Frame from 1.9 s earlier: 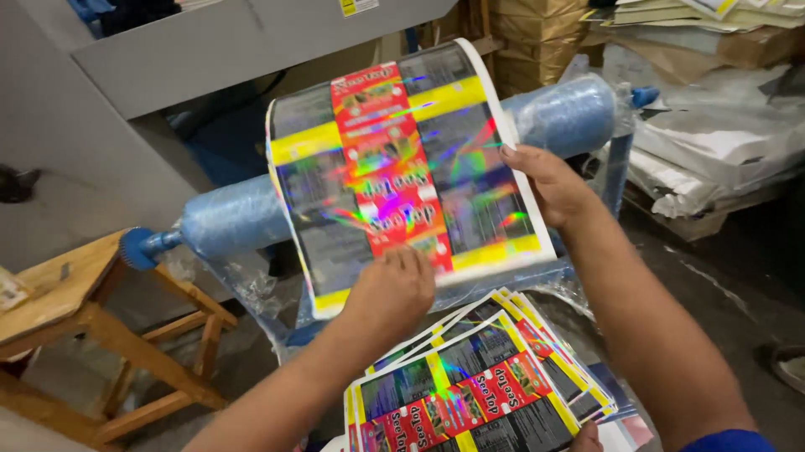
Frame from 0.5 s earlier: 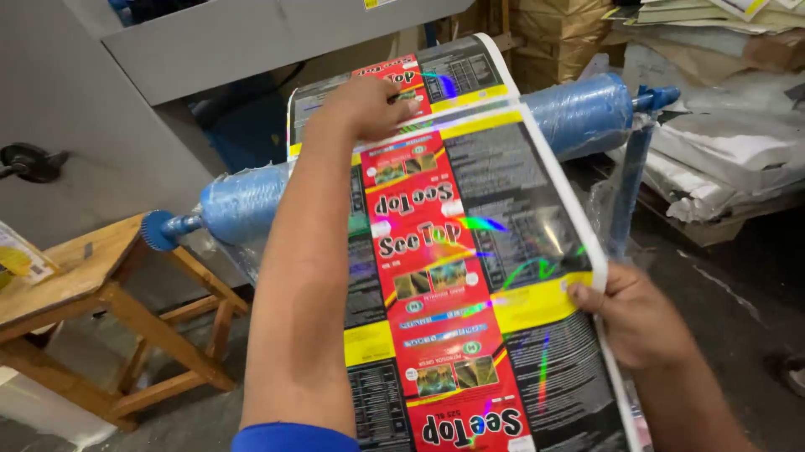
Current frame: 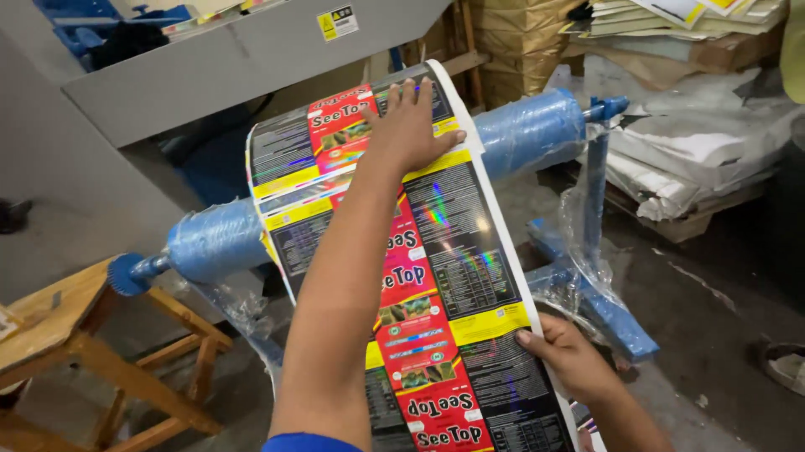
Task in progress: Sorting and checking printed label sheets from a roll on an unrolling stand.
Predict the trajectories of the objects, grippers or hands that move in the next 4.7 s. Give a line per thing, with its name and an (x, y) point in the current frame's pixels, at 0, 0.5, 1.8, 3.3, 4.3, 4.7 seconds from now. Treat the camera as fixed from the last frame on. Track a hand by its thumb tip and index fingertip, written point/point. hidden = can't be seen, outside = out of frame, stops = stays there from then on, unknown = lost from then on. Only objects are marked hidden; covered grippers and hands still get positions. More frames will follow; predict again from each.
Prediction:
red and black SeeTop label sheet: (413, 342) (417, 332) (459, 403) (443, 432) stops
red and black SeeTop label sheet: hidden hidden (347, 115) (394, 264) (411, 339) (411, 328)
left hand: (463, 138)/(423, 78) (467, 137)/(426, 82) (370, 151)/(371, 121) (377, 119)/(360, 87) (462, 138)/(416, 83) (466, 142)/(423, 91)
right hand: (520, 335)/(502, 327) (512, 334)/(497, 326) (447, 357)/(432, 337) (475, 267)/(468, 257) (522, 341)/(505, 334) (512, 338)/(499, 338)

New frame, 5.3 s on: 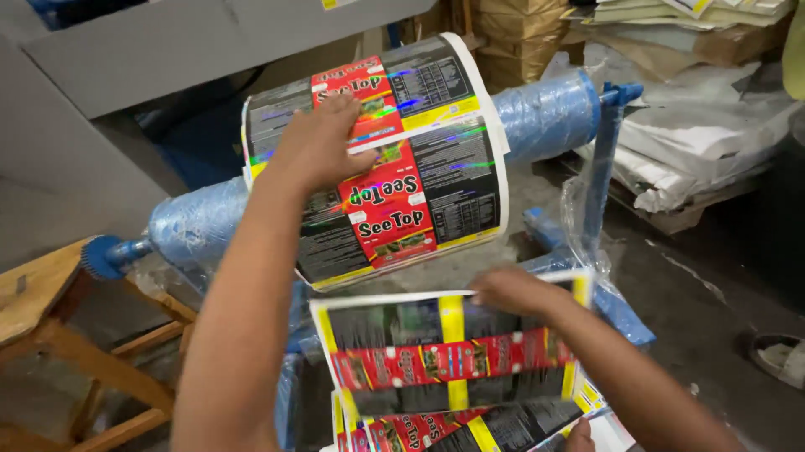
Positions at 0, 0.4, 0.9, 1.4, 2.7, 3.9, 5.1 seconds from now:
large roll of printed labels: (375, 157) (358, 158) (361, 160) (373, 195) (361, 151) (363, 144) (354, 147)
red and black SeeTop label sheet: (453, 358) (439, 383) (446, 402) (454, 414) stops
red and black SeeTop label sheet: hidden hidden (346, 98) (351, 122) (385, 249) (398, 325) (401, 325)
left hand: (374, 160)/(356, 104) (360, 160)/(351, 109) (330, 142)/(331, 121) (344, 185)/(338, 162) (357, 92)/(335, 76) (353, 115)/(337, 116) (451, 114)/(399, 62)
right hand: (481, 306)/(484, 302) (429, 343)/(426, 333) (474, 381)/(475, 366) (507, 171)/(465, 186) (467, 254)/(460, 246) (545, 303)/(522, 276) (517, 347)/(502, 342)

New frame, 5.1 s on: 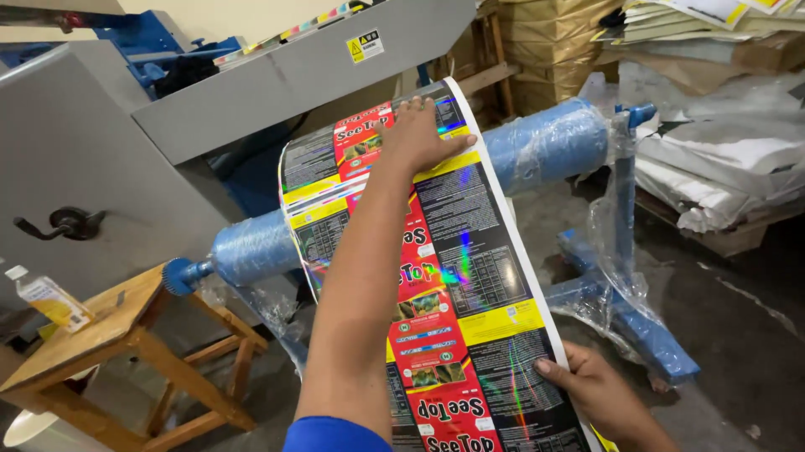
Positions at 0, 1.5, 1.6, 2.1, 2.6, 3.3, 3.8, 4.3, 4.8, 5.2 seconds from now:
large roll of printed labels: (387, 176) (395, 188) (394, 185) (394, 183) (388, 188) (384, 194) (384, 187) (375, 195) (381, 194) (383, 218)
red and black SeeTop label sheet: (425, 336) (461, 381) (452, 379) (463, 380) (465, 406) stops
red and black SeeTop label sheet: hidden hidden hidden hidden hidden hidden (365, 128) (354, 144) (357, 143) (369, 172)
left hand: (473, 145)/(427, 102) (382, 185)/(362, 144) (376, 187)/(362, 149) (365, 186)/(362, 156) (364, 199)/(356, 163) (357, 187)/(347, 169) (366, 172)/(358, 158) (381, 169)/(380, 153) (347, 176)/(343, 167) (366, 226)/(361, 207)
right hand: (540, 365)/(526, 360) (488, 337)/(488, 329) (474, 339)/(473, 333) (489, 355)/(465, 328) (515, 439)/(507, 401) (503, 421)/(504, 402) (503, 420)/(504, 401) (504, 421)/(508, 407) (492, 405)/(498, 397) (508, 225)/(469, 241)

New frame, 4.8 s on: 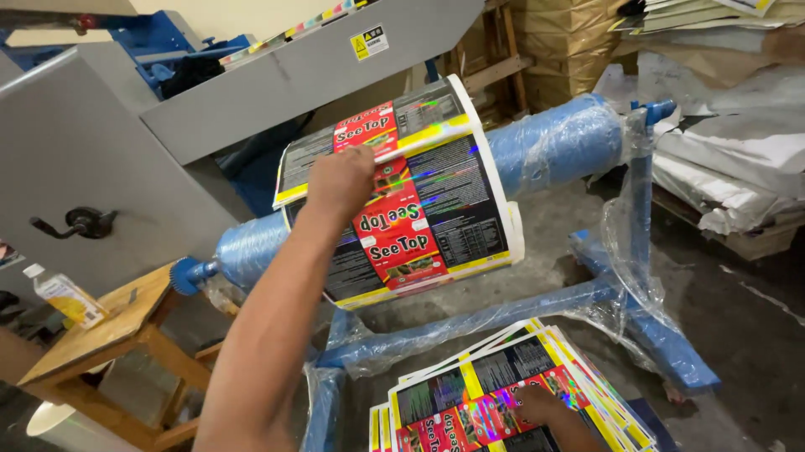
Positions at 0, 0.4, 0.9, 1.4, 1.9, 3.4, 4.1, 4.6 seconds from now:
large roll of printed labels: (400, 191) (402, 216) (395, 175) (400, 176) (402, 148) (414, 181) (415, 184) (411, 191)
red and black SeeTop label sheet: (375, 136) (380, 167) (395, 227) (423, 283) (443, 316) (461, 390) (492, 424) (495, 430)
left hand: (365, 171)/(360, 161) (384, 225)/(379, 204) (416, 229)/(406, 194) (398, 114)/(383, 89) (403, 124)/(381, 145) (491, 145)/(458, 99) (393, 204)/(378, 154) (386, 199)/(386, 159)
right hand: (511, 412)/(518, 403) (537, 225)/(494, 240) (518, 217)/(508, 217) (540, 328)/(533, 328) (658, 395)/(628, 369) (577, 398)/(579, 399) (518, 357)/(504, 337) (527, 386)/(525, 370)

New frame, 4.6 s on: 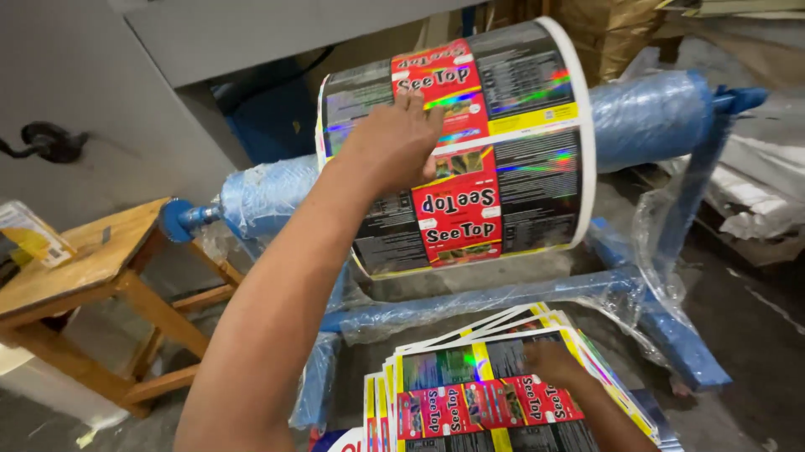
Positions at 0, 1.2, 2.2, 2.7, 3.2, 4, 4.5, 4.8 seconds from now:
large roll of printed labels: (455, 151) (462, 172) (452, 129) (448, 114) (454, 111) (446, 121) stops
red and black SeeTop label sheet: (488, 402) (514, 418) (514, 418) (514, 418) hidden hidden hidden hidden
red and black SeeTop label sheet: (447, 88) (464, 109) (477, 239) (478, 275) (494, 307) (482, 314) (467, 306) (464, 302)
left hand: (424, 157)/(431, 107) (428, 194)/(426, 162) (437, 96)/(413, 49) (442, 72)/(397, 58) (439, 96)/(402, 92) (529, 85)/(493, 22) (568, 93)/(507, 27) (572, 89)/(508, 24)
right hand: (523, 363)/(522, 346) (649, 129)/(552, 134) (554, 261)/(539, 251) (554, 263)/(540, 260) (617, 276)/(590, 259) (585, 333)/(563, 319) (583, 388)/(568, 376) (581, 385)/(568, 375)

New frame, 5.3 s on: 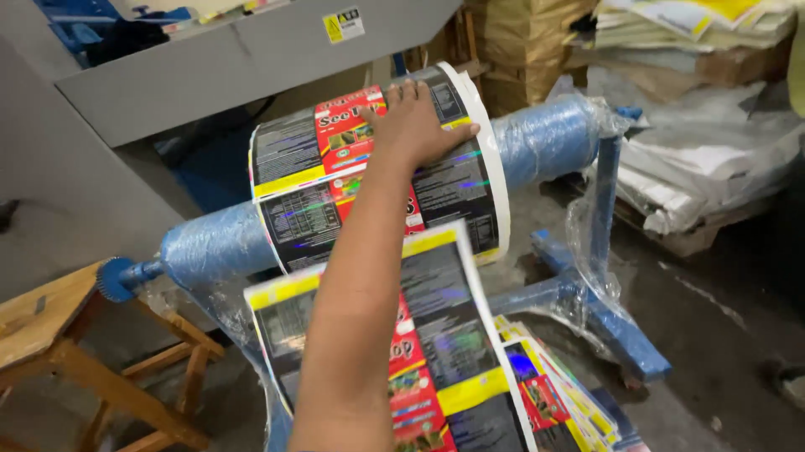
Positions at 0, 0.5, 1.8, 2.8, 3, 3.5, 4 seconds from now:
large roll of printed labels: (377, 169) (390, 187) (373, 164) (371, 172) (372, 160) (372, 181) (376, 172)
red and black SeeTop label sheet: (402, 377) (455, 404) (452, 425) hidden hidden hidden hidden
red and black SeeTop label sheet: hidden (363, 123) (368, 213) (427, 385) (437, 402) (432, 366) (412, 349)
left hand: (475, 128)/(415, 77) (362, 162)/(351, 137) (387, 322)/(388, 284) (419, 136)/(382, 99) (425, 136)/(383, 93) (468, 159)/(414, 97) (478, 163)/(422, 100)
right hand: (540, 404)/(533, 396) (493, 333)/(496, 328) (521, 165)/(485, 173) (543, 380)/(523, 362) (571, 395)/(545, 369) (528, 379)/(510, 369) (501, 377)/(491, 377)

